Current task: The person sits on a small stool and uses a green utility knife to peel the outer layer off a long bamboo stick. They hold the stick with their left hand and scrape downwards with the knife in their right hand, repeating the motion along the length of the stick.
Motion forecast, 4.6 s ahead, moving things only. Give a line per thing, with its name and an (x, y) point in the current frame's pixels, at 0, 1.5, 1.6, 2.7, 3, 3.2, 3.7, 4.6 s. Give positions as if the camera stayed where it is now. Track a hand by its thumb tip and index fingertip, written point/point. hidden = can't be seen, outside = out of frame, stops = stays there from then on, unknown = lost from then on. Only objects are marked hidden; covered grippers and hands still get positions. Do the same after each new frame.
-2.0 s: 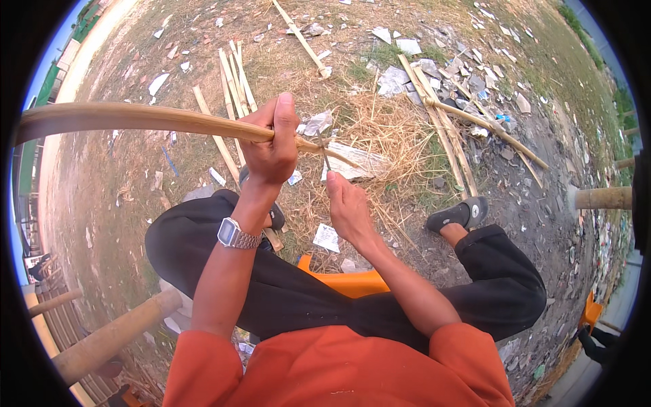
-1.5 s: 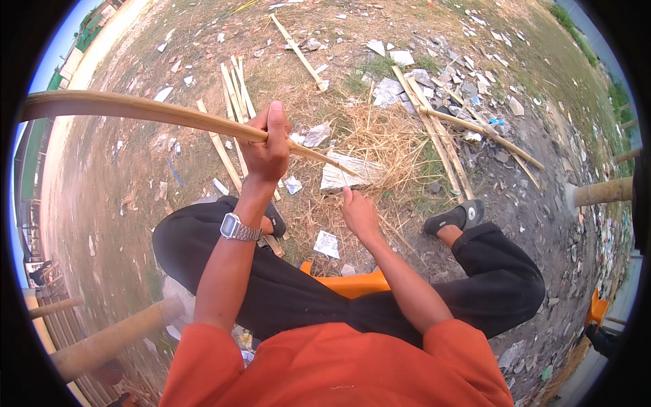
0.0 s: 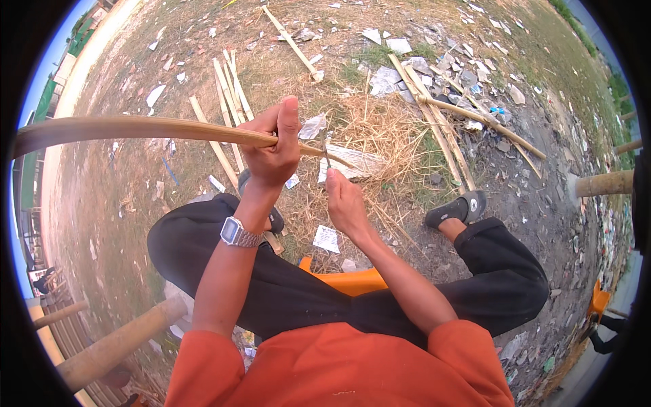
long split bamboo stick: (219, 133) (221, 131) (216, 125) (232, 129) (233, 140) (235, 152) (224, 132) (230, 130)
green utility knife: (330, 167) (347, 173) (336, 170) (347, 170) (352, 175) (360, 186) (350, 175) (345, 157)
left hand: (288, 99)/(293, 133) (292, 96)/(296, 131) (283, 94)/(291, 132) (307, 101)/(302, 132) (302, 104)/(303, 137) (308, 109)/(302, 136) (286, 96)/(291, 123) (299, 107)/(298, 136)
right hand: (331, 171)/(328, 189) (345, 175)/(345, 189) (339, 175)/(341, 190) (345, 174)/(347, 188) (354, 177)/(356, 188) (361, 185)/(366, 197) (349, 176)/(349, 189) (346, 156)/(350, 169)

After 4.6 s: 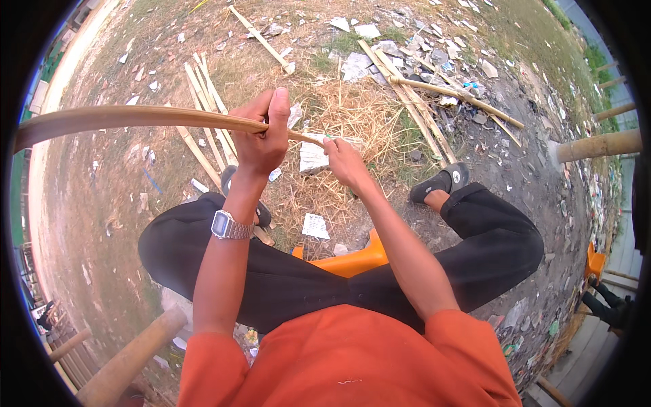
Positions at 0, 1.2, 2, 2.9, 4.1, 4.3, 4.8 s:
long split bamboo stick: (212, 120) (207, 113) (211, 107) (205, 114) (206, 110) (212, 112) (219, 110)
green utility knife: (325, 140) (314, 146) (318, 148) (319, 150) (318, 152) (319, 155) (332, 167)
left hand: (278, 90)/(279, 119) (277, 84)/(279, 113) (287, 81)/(276, 116) (274, 85)/(275, 112) (266, 80)/(271, 114) (271, 81)/(276, 115) (282, 81)/(283, 113)
right hand: (326, 139)/(331, 152) (314, 153)/(318, 163) (317, 155)/(321, 163) (317, 155)/(321, 164) (314, 160)/(316, 168) (318, 160)/(321, 168) (334, 166)/(336, 173)

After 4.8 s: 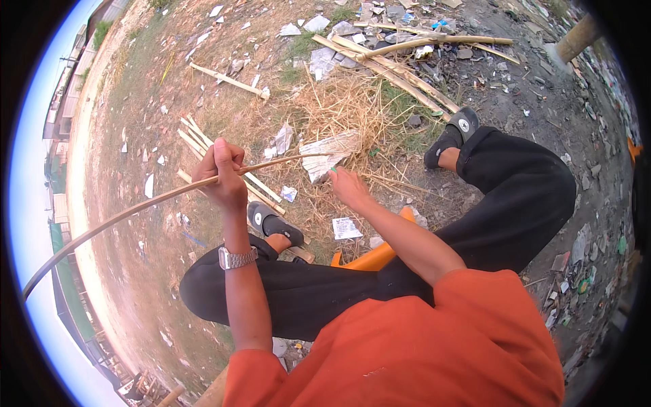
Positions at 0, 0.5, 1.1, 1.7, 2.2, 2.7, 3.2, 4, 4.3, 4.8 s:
long split bamboo stick: (183, 189) (187, 196) (176, 177) (184, 196) (181, 173) (181, 185) (179, 186) (173, 178) stops
green utility knife: (332, 171) (351, 174) (402, 140) (348, 166) (314, 150) (291, 172) (311, 173) (277, 175) (280, 176) (307, 172)
left hand: (216, 141)/(235, 163) (221, 144)/(242, 165) (212, 137)/(228, 161) (220, 145)/(236, 166) (220, 137)/(233, 161) (227, 140)/(236, 168) (238, 141)/(233, 169) (200, 152)/(228, 162) (196, 155)/(226, 161) (201, 146)/(230, 154)
right hand: (331, 170)/(339, 174) (348, 174)/(358, 179) (398, 138)/(395, 144) (348, 170)/(357, 171) (310, 154)/(320, 159) (291, 181)/(301, 181) (311, 179)/(320, 181) (275, 183)/(287, 185) (282, 186)/(294, 187) (298, 176)/(309, 179)

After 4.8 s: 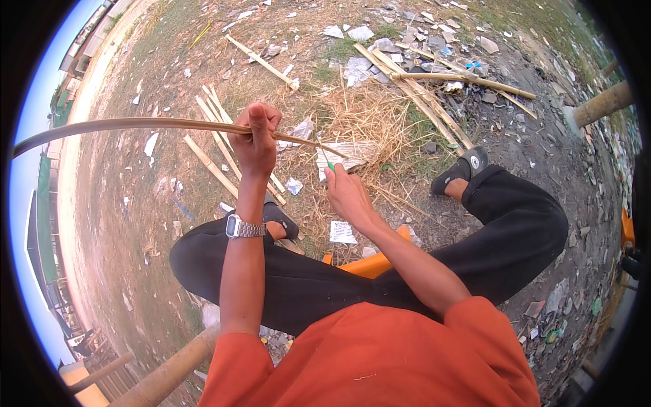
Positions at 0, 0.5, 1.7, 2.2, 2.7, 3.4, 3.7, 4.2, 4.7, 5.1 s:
long split bamboo stick: (207, 126) (216, 129) (221, 125) (223, 125) (218, 125) (222, 125) (221, 131) (218, 131) (200, 130) (200, 127)
green utility knife: (331, 165) (316, 154) (338, 159) (346, 166) (350, 168) (358, 172) (359, 164) (359, 163) (314, 155) (318, 175)
left hand: (252, 103)/(271, 123) (255, 107)/(270, 132) (286, 105)/(286, 126) (277, 102)/(282, 124) (266, 101)/(278, 122) (266, 98)/(275, 127) (270, 99)/(276, 130) (281, 101)/(273, 136) (247, 107)/(267, 135) (240, 113)/(263, 141)
right hand: (322, 167)/(330, 173) (315, 163)/(321, 167) (337, 165)/(342, 167) (344, 170)/(350, 174) (348, 171)/(355, 174) (351, 174)/(357, 177) (355, 164)/(360, 170) (356, 167)/(363, 171) (315, 162)/(317, 172) (315, 178)/(324, 183)

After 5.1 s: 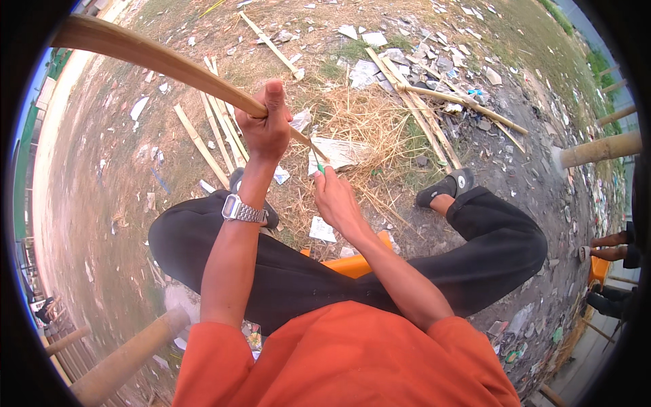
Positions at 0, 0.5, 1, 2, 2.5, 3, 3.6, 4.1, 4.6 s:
long split bamboo stick: (220, 89) (227, 96) (226, 93) (220, 102) (223, 82) (223, 94) (225, 102) stops
green utility knife: (319, 167) (312, 157) (312, 150) (308, 151) (321, 136) (321, 161) (324, 164) (298, 157) (321, 163)
right hand: (317, 169)/(323, 175) (309, 165)/(316, 168) (309, 159)/(315, 162) (305, 159)/(311, 163) (319, 141)/(320, 149) (318, 165)/(322, 170) (321, 165)/(325, 170) (296, 163)/(300, 167) (317, 166)/(322, 171)

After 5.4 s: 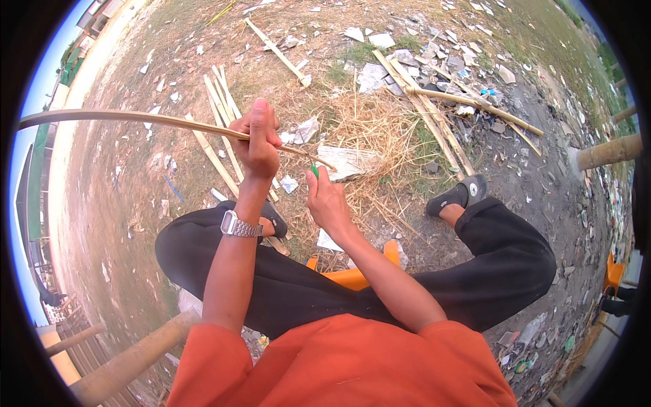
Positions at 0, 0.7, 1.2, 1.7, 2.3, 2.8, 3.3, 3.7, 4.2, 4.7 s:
long split bamboo stick: (209, 128) (211, 132) (215, 107) (216, 121) (218, 133) (209, 113) (210, 126) (209, 120) (204, 119) (213, 124)
green utility knife: (314, 170) (307, 165) (317, 158) (331, 176) (345, 185) (298, 160) (305, 168) (311, 168) (305, 160) (326, 173)
left hand: (254, 102)/(269, 143) (261, 106)/(271, 147) (269, 92)/(280, 130) (262, 95)/(272, 135) (258, 100)/(272, 139) (251, 90)/(271, 121) (254, 94)/(273, 130) (248, 93)/(268, 128) (242, 90)/(263, 125) (254, 90)/(273, 127)
right hand: (309, 175)/(315, 178) (302, 171)/(310, 172) (310, 164)/(315, 169) (327, 179)/(332, 185) (343, 188)/(350, 192) (298, 167)/(305, 173) (303, 176)/(308, 179) (307, 175)/(316, 179) (308, 167)/(316, 172) (324, 172)/(331, 177)

